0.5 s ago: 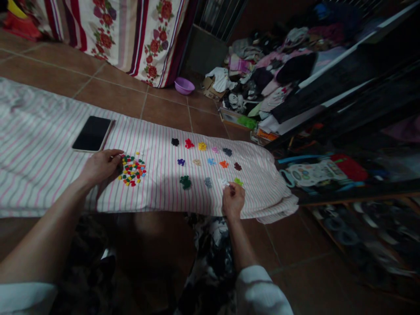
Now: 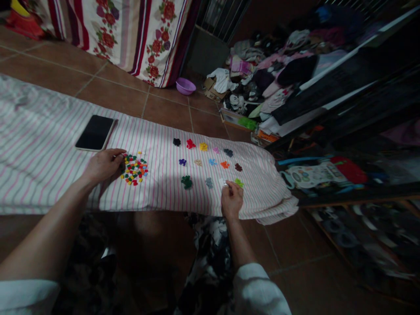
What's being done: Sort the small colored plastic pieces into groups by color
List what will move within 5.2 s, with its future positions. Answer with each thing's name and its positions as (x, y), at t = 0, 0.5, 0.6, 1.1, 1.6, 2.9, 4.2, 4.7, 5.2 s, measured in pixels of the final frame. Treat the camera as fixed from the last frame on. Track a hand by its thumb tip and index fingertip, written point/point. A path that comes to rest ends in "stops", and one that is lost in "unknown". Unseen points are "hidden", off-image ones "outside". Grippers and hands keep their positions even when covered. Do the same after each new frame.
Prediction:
small white plastic piece: hidden hidden hidden hidden (142, 151) (161, 156) (225, 184) (225, 185) hidden
right hand: (227, 187)/(225, 183) (224, 184)/(222, 181) (218, 182)/(216, 177) (168, 167)/(161, 163) (147, 153)/(142, 152) (162, 159)/(161, 157) (226, 189)/(224, 186) stops

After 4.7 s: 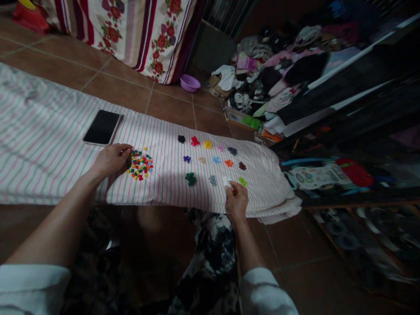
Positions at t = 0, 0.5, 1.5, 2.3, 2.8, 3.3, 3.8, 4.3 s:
small white plastic piece: hidden hidden hidden hidden (125, 151) (135, 144) (175, 162) (234, 180)
right hand: (229, 187)/(229, 184) (228, 185)/(229, 182) (172, 176)/(166, 174) (145, 159)/(138, 157) (129, 154)/(124, 155) (137, 147)/(134, 146) (176, 165)/(174, 162) (235, 184)/(231, 180)

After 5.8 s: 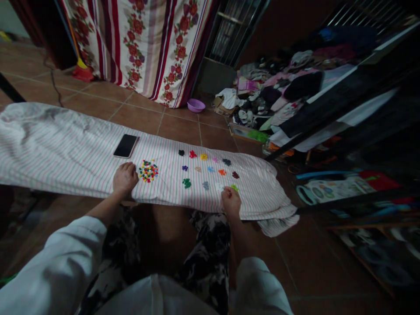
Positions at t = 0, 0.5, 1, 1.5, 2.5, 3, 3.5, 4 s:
small white plastic piece: hidden hidden hidden hidden hidden (146, 163) (151, 162) (185, 173)
right hand: (225, 192)/(223, 189) (187, 177)/(184, 175) (157, 169)/(152, 168) (151, 166)/(146, 166) (149, 166)/(146, 168) (149, 167)/(145, 169) (152, 164)/(149, 162) (188, 177)/(184, 175)

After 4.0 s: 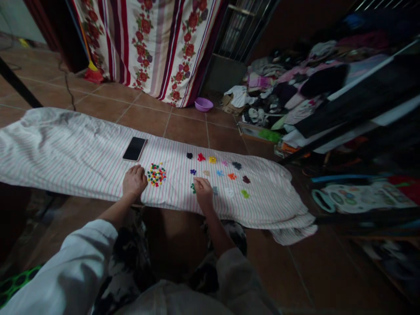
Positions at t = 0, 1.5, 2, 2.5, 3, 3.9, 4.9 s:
small white plastic piece: (194, 179) (233, 196) hidden hidden hidden hidden hidden
small beige plastic piece: hidden hidden hidden hidden (160, 167) (165, 166) (205, 172)
right hand: (197, 183)/(193, 180) (234, 200)/(235, 195) (218, 192)/(216, 189) (173, 181)/(168, 180) (161, 168)/(159, 169) (165, 170)/(164, 168) (209, 174)/(205, 173)

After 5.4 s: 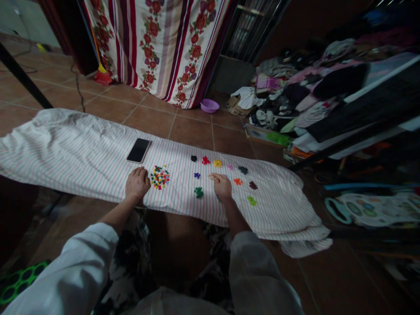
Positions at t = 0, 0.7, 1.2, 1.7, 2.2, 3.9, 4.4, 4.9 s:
small yellow plastic piece: hidden hidden hidden (164, 184) (168, 182) (217, 167) (219, 165) hidden
left hand: (146, 177)/(149, 173) (146, 176)/(148, 173) (146, 177)/(149, 172) (150, 180)/(149, 172) (158, 192)/(148, 177) (151, 174)/(151, 172) stops
right hand: (217, 179)/(211, 175) (186, 183)/(181, 181) (165, 189)/(162, 186) (165, 187)/(163, 186) (169, 184)/(167, 184) (216, 167)/(218, 167) (219, 163)/(221, 164) (215, 165)/(215, 165)

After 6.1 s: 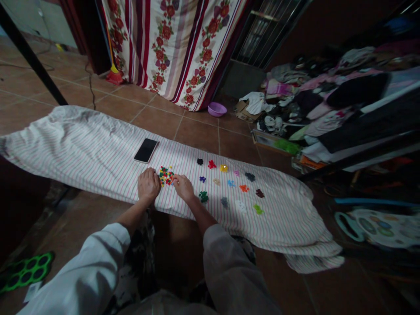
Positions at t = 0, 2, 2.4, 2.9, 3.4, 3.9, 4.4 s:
small orange plastic piece: (172, 179) hidden (246, 190) (247, 190) hidden hidden hidden

